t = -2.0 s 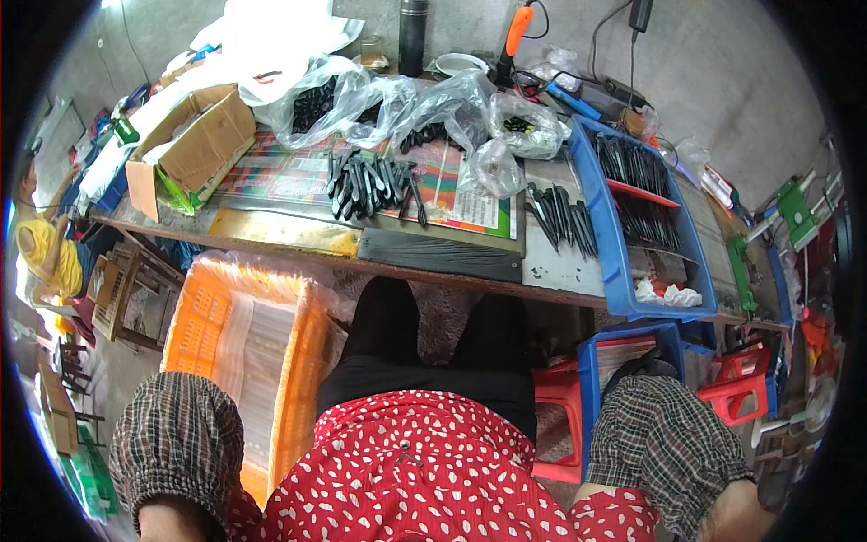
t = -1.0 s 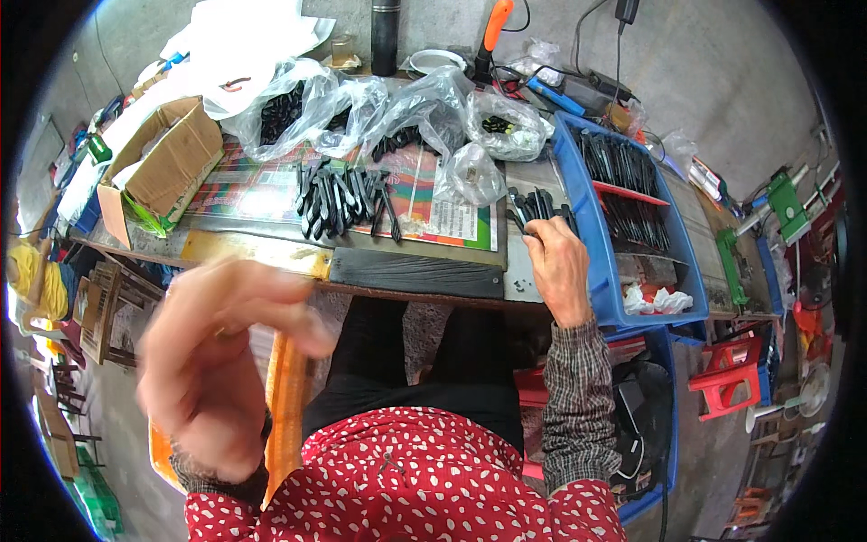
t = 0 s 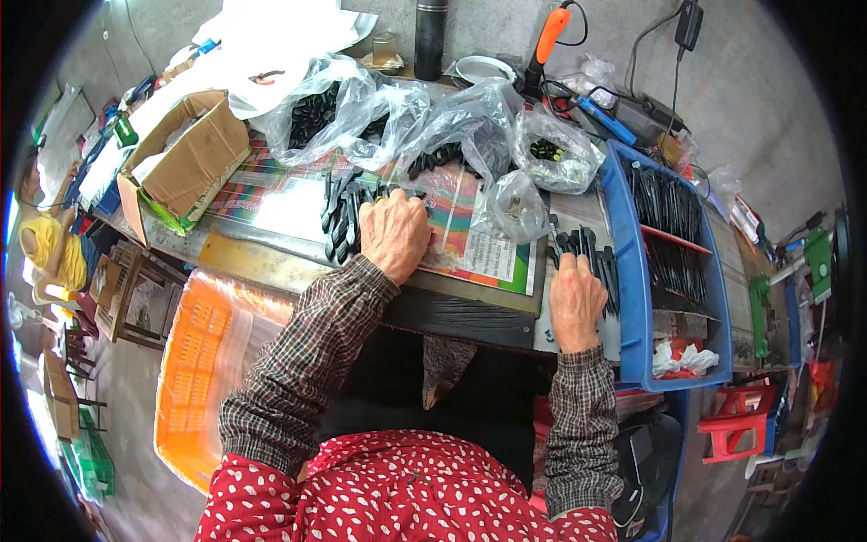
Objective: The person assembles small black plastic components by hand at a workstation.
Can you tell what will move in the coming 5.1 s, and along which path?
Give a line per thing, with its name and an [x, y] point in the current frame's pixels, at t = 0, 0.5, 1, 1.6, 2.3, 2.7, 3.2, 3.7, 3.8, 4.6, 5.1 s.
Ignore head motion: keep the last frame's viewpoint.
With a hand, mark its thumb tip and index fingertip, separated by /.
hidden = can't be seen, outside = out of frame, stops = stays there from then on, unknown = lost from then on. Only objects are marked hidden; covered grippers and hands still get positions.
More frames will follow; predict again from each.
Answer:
black plastic compass leg with wide end: hidden [407, 201] [342, 152] [378, 118] [364, 113] [342, 109] [336, 114] [344, 109] [342, 109] [350, 103] [386, 125]
slim black plastic compass leg: [555, 256] [553, 266] [558, 256] [544, 253] [413, 106] [443, 98] [440, 80] [422, 86] [418, 70] [414, 114] [444, 101]
left hand: [424, 230]/[412, 223] [403, 212]/[393, 210] [342, 158]/[338, 159] [375, 138]/[379, 119] [359, 123]/[355, 119] [357, 113]/[359, 114] [349, 123]/[348, 121] [357, 112]/[358, 114] [354, 111]/[356, 114] [358, 109]/[350, 103] [384, 134]/[384, 113]
right hand: [567, 270]/[569, 272] [564, 275]/[572, 276] [556, 257]/[562, 244] [541, 255]/[547, 244] [399, 107]/[423, 98] [425, 101]/[426, 104] [418, 89]/[426, 95] [414, 100]/[417, 97] [407, 82]/[412, 84] [401, 121]/[403, 92] [424, 101]/[423, 104]

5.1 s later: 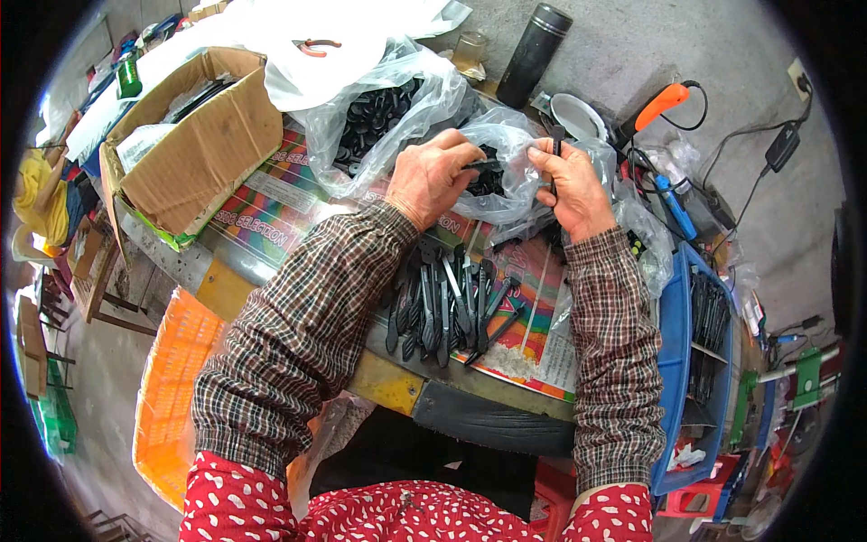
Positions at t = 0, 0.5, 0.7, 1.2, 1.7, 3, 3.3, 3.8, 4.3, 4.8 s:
black plastic compass leg with wide end: [477, 165] [469, 168] [466, 169] [458, 163] [451, 148] [496, 428] [483, 437] [474, 433] stops
slim black plastic compass leg: [555, 160] [552, 155] [575, 166] [575, 304] [588, 377] [544, 445] [531, 452] [500, 464] stops
clear plastic bag of small black discs: [497, 169] [491, 174] [497, 175] [486, 175] [479, 173] stops
small black plastic disc: hidden hidden hidden hidden hidden [522, 446] [511, 453] [498, 450] stops
left hand: [470, 176]/[478, 149] [463, 197]/[464, 158] [466, 185]/[467, 160] [455, 175]/[450, 166] [456, 158]/[451, 151] [511, 446]/[513, 443] [503, 451]/[504, 442] [491, 448]/[492, 438] stops
right hand: [531, 151]/[528, 153] [538, 158]/[543, 157] [556, 163]/[567, 153] [567, 314]/[575, 304] [572, 383]/[582, 379] [523, 464]/[524, 449] [516, 469]/[520, 454] [488, 480]/[494, 460] [485, 480]/[485, 462] [486, 480]/[485, 462]

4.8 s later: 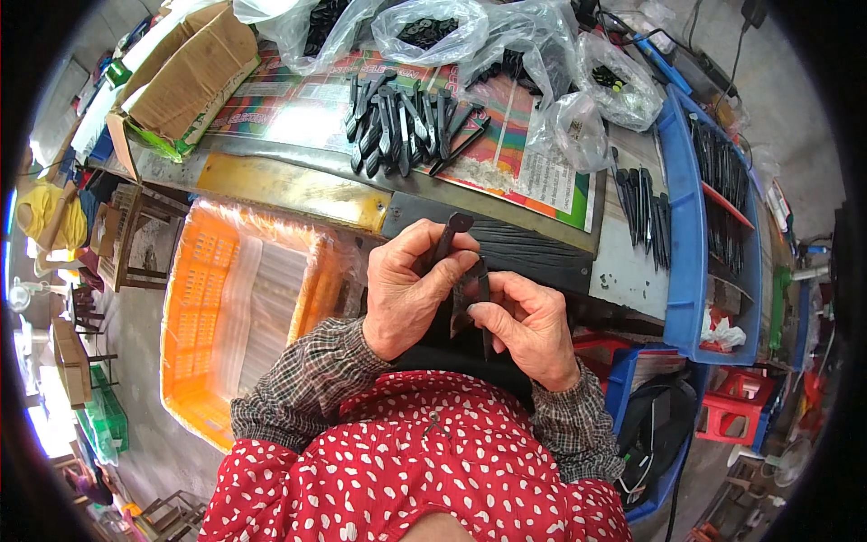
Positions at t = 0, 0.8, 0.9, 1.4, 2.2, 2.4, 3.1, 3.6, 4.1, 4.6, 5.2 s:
black plastic compass leg with wide end: [447, 240] [442, 242] [441, 243] [445, 255] [439, 245] [427, 235] [464, 291] [467, 294] [466, 298] [461, 291] [464, 303]
left hand: [467, 256]/[467, 244] [464, 260]/[466, 250] [467, 258]/[466, 247] [460, 267]/[466, 256] [451, 256]/[458, 235] [426, 250]/[440, 231] [461, 301]/[462, 294] [468, 301]/[471, 294] [467, 301]/[470, 300] [460, 295]/[465, 297] [465, 312]/[459, 311]
right hand: [474, 312]/[472, 292] [469, 312]/[468, 295] [469, 313]/[468, 296] [465, 317]/[464, 300] [469, 312]/[464, 297] [475, 308]/[471, 291] [470, 316]/[479, 267] [470, 319]/[478, 269] [465, 319]/[474, 266] [459, 313]/[467, 264] [469, 289]/[472, 287]

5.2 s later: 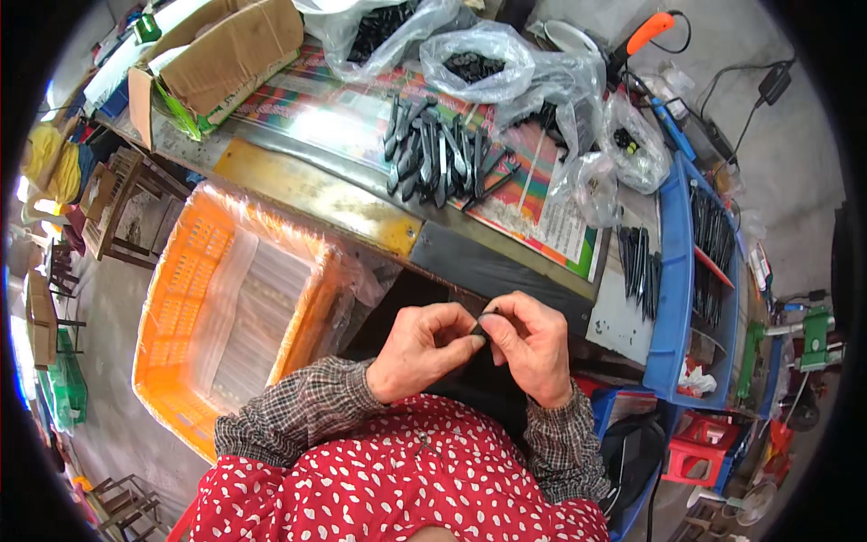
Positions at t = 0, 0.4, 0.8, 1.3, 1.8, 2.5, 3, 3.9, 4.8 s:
black plastic compass leg with wide end: [477, 331] [465, 286] [400, 232] [363, 198] [366, 205] [395, 251] [448, 300] [473, 336] [480, 347]
slim black plastic compass leg: [485, 328] [475, 285] [408, 228] [370, 195] [373, 201] [402, 246] [454, 301] [479, 337] [486, 348]
round black compass head with stem: hidden hidden hidden hidden hidden [441, 176] [480, 279] [500, 323] [504, 338]
left hand: [477, 339]/[470, 337] [468, 295]/[467, 295] [401, 243]/[402, 243] [362, 206]/[363, 206] [365, 214]/[368, 214] [393, 261]/[403, 258] [443, 309]/[452, 309] [472, 350]/[478, 337] [479, 359]/[483, 346]
right hand: [486, 319]/[487, 316] [476, 273]/[480, 277] [425, 135]/[433, 143] [387, 17]/[397, 13] [407, 24]/[408, 22] [446, 156]/[449, 160] [492, 265]/[489, 261] [508, 321]/[503, 307] [509, 332]/[505, 318]

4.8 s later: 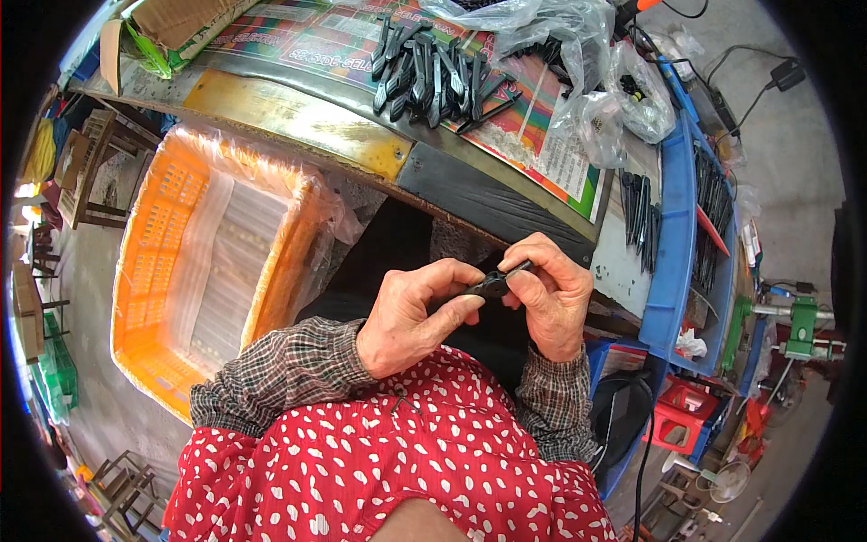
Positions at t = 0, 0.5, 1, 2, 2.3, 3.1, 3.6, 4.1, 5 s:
black plastic compass leg with wide end: [474, 290] [475, 304] [483, 287] [498, 248] [499, 238] [495, 239] [491, 242] [489, 238] [492, 258]
slim black plastic compass leg: [481, 291] [480, 305] [488, 288] [503, 251] [505, 241] [500, 241] [496, 243] [494, 238] [497, 260]
round black compass head with stem: [501, 280] [495, 294] [492, 298] [518, 242] [518, 233] [513, 232] [509, 234] [509, 224] [511, 246]
tiny metal screw: hidden hidden hidden hidden hidden hidden hidden [559, 210] [513, 259]
left hand: [473, 303]/[477, 289] [480, 311]/[479, 315] unknown
right hand: [508, 273]/[503, 258] [503, 277]/[499, 276] [500, 284]/[494, 284] [620, 162]/[620, 156] [600, 128]/[601, 124] [593, 130]/[599, 131] [595, 136]/[595, 132] [576, 208]/[576, 198] [515, 268]/[528, 256]

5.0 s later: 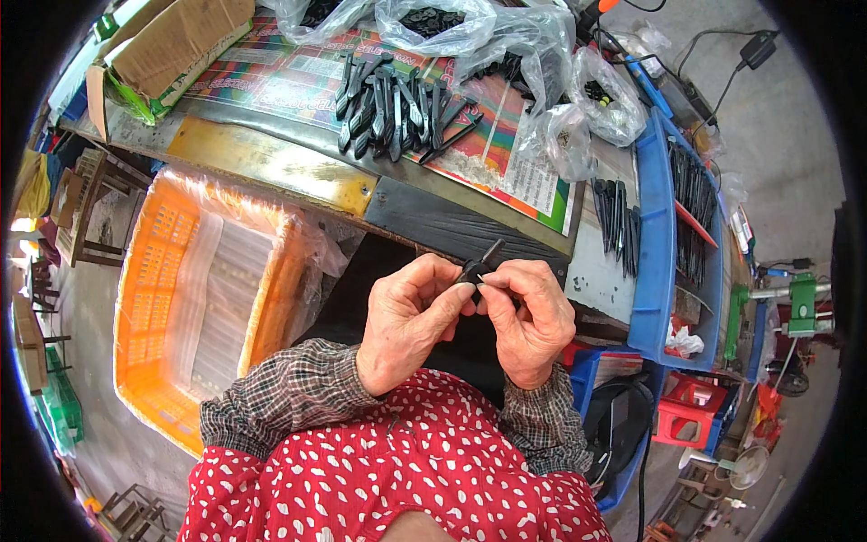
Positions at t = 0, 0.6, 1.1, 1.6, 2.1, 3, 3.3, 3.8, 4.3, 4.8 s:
black plastic compass leg with wide end: [461, 280] [461, 279] [460, 282] [458, 285] [463, 255] [450, 250] [425, 267] [422, 278] [430, 294] [432, 296]
slim black plastic compass leg: [466, 282] [467, 278] [466, 281] [464, 285] [469, 255] [457, 249] [430, 263] [427, 274] [435, 290] [436, 293]
round black compass head with stem: [478, 267] [479, 263] [480, 267] [488, 265] [476, 244] [467, 235] [451, 230] [451, 233] [458, 248] [458, 254]
small black and yellow cap: hidden hidden hidden hidden hidden hidden hidden [524, 172] [468, 254] [462, 263]
left hand: [467, 288]/[466, 288] [466, 288]/[464, 289] [466, 293]/[463, 296] [470, 297]/[468, 258] [453, 270]/[469, 235] [445, 255]/[455, 240] [433, 245]/[443, 234] [429, 246]/[438, 239] [437, 266]/[447, 255] [438, 271]/[447, 262]
right hand: [484, 287]/[494, 275] [482, 275]/[482, 256] [477, 277]/[475, 279] [477, 267]/[480, 261] [584, 163]/[585, 159] [603, 91]/[606, 102] [610, 92]/[612, 99] [533, 180]/[532, 172] [466, 269]/[478, 261] [464, 277]/[474, 251]

